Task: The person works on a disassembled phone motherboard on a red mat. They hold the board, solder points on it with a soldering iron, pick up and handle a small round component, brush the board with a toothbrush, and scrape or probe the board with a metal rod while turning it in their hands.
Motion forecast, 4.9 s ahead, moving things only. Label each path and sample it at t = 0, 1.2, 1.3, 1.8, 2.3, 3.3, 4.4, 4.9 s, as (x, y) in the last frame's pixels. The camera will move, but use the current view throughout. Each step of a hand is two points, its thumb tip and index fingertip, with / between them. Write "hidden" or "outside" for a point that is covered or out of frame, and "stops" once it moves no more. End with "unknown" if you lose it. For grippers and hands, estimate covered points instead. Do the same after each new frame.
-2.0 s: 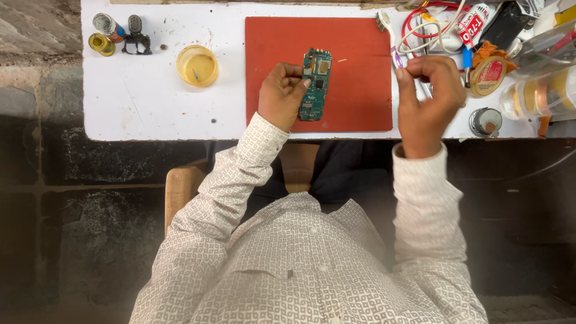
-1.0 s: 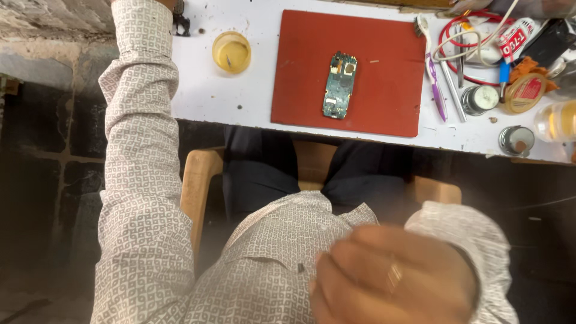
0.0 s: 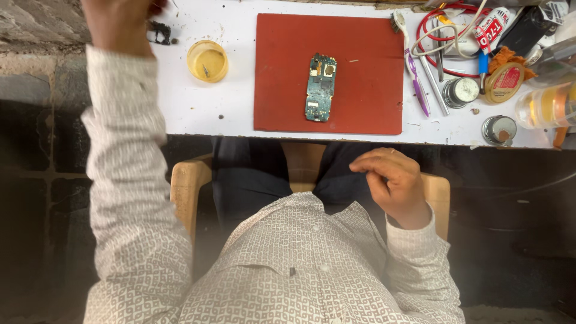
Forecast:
green phone motherboard: (320, 88) (320, 88) (320, 88) (320, 88) (322, 89) (319, 100) (321, 87) (327, 91)
small round black speaker: hidden (325, 113) (329, 117) (322, 122) (284, 93) (310, 84) (310, 89) (315, 84)
left hand: outside (315, 118)/(312, 110) (315, 128)/(319, 123) (313, 133)/(315, 132) (280, 96)/(279, 83) (308, 82)/(315, 75) (306, 88)/(310, 78) (310, 85)/(316, 75)
right hand: (374, 168)/(358, 167) (339, 110)/(335, 111) (340, 112)/(338, 110) (355, 101)/(357, 74) (334, 103)/(333, 41) (332, 103)/(358, 45) (336, 98)/(343, 72) (336, 109)/(341, 89)

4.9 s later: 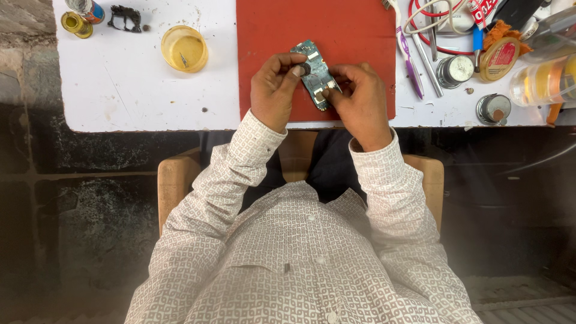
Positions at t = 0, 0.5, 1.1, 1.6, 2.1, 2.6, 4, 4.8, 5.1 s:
green phone motherboard: (316, 76) (318, 89) (322, 73) stops
small round black speaker: (303, 68) (299, 84) (307, 70) (302, 102) (304, 106) (308, 111) (261, 79) stops
silver metal craft knife: (428, 67) (428, 67) (428, 67) (428, 67) (428, 67) (428, 67) (428, 67) (427, 62) (453, 90)
left hand: (298, 69)/(303, 59) (294, 84)/(300, 77) (306, 73)/(308, 61) (304, 109)/(304, 94) (306, 113)/(301, 98) (310, 117)/(306, 102) (262, 89)/(249, 72) (214, 64)/(141, 25) (207, 59)/(149, 29)
right hand: (326, 94)/(331, 73) (350, 94)/(354, 74) (333, 108)/(344, 74) (334, 110)/(348, 79) (337, 108)/(329, 106) (332, 109)/(328, 113) (425, 103)/(428, 99) (435, 83)/(442, 82) (458, 105)/(459, 105)

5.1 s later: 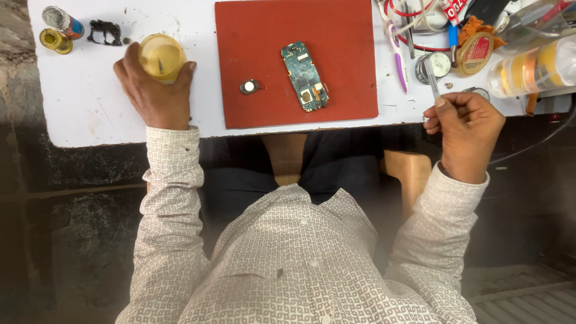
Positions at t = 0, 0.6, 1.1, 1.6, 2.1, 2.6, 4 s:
open yellow flux tub: (162, 58) (260, 93) (271, 98) (214, 77) (239, 85) (268, 99) (163, 63)
silver metal craft knife: (434, 86) (344, 127) (304, 116) (342, 101) (329, 115) (301, 121) (363, 132)
left hand: (192, 68)/(132, 41) (279, 108)/(244, 63) (286, 114)/(259, 68) (245, 93)/(192, 53) (264, 103)/(217, 59) (286, 119)/(251, 72) (244, 98)/(241, 80)
right hand: (441, 100)/(442, 100) (350, 135)/(355, 122) (309, 127)/(313, 112) (376, 102)/(361, 99) (343, 126)/(342, 110) (307, 130)/(310, 116) (372, 136)/(374, 130)

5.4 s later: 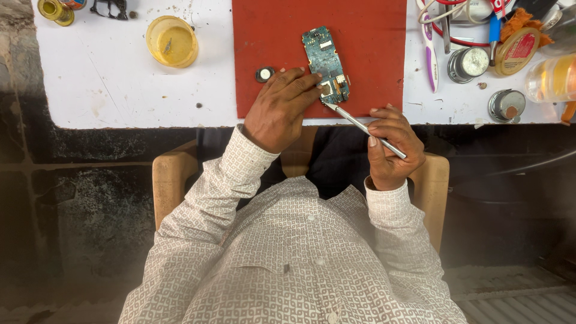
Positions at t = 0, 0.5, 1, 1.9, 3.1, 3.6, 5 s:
small round black speaker: (265, 75) (265, 75) (266, 71) (257, 70) (317, 109) (314, 113) (314, 120)
silver metal craft knife: (364, 129) (416, 87) (415, 54) (416, 62) stops
left hand: (301, 99)/(320, 87) (298, 96)/(318, 83) (274, 86)/(264, 60) (253, 74)/(253, 61) (301, 107)/(301, 101) (307, 109)/(302, 108) (307, 116)/(302, 117)
right hand: (369, 133)/(371, 131) (415, 93)/(420, 88) (410, 67)/(424, 57) outside (320, 117)/(322, 97) (317, 120)/(317, 101) (319, 128)/(317, 110)

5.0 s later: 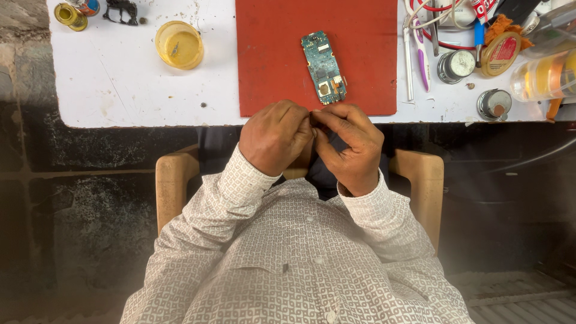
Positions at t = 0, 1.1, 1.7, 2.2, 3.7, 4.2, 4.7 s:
small round black speaker: (313, 120) (323, 130) (320, 123) (304, 108) (244, 82) (250, 89) (302, 108)
left hand: (306, 118)/(301, 119) (302, 123)/(299, 120) (309, 114)/(313, 122) (299, 108)/(299, 103) (237, 83)/(241, 74) (251, 101)/(248, 83) (303, 118)/(300, 102)
right hand: (318, 128)/(316, 111) (328, 134)/(327, 118) (331, 126)/(326, 111) (363, 118)/(367, 98) outside unknown

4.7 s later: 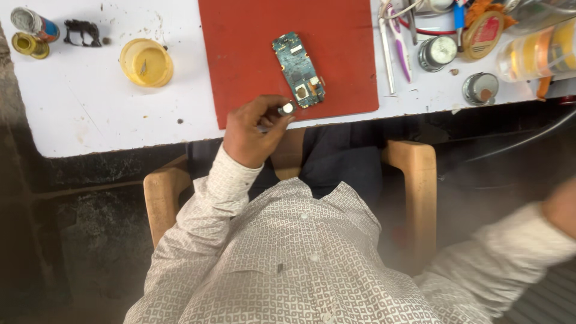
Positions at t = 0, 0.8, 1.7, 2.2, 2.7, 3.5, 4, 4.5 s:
dark-handled soldering iron: hidden (392, 137) (371, 130) (370, 129) (369, 126) stops
right hand: outside (395, 149)/(397, 130) (353, 123)/(363, 121) (351, 120)/(360, 119) stops

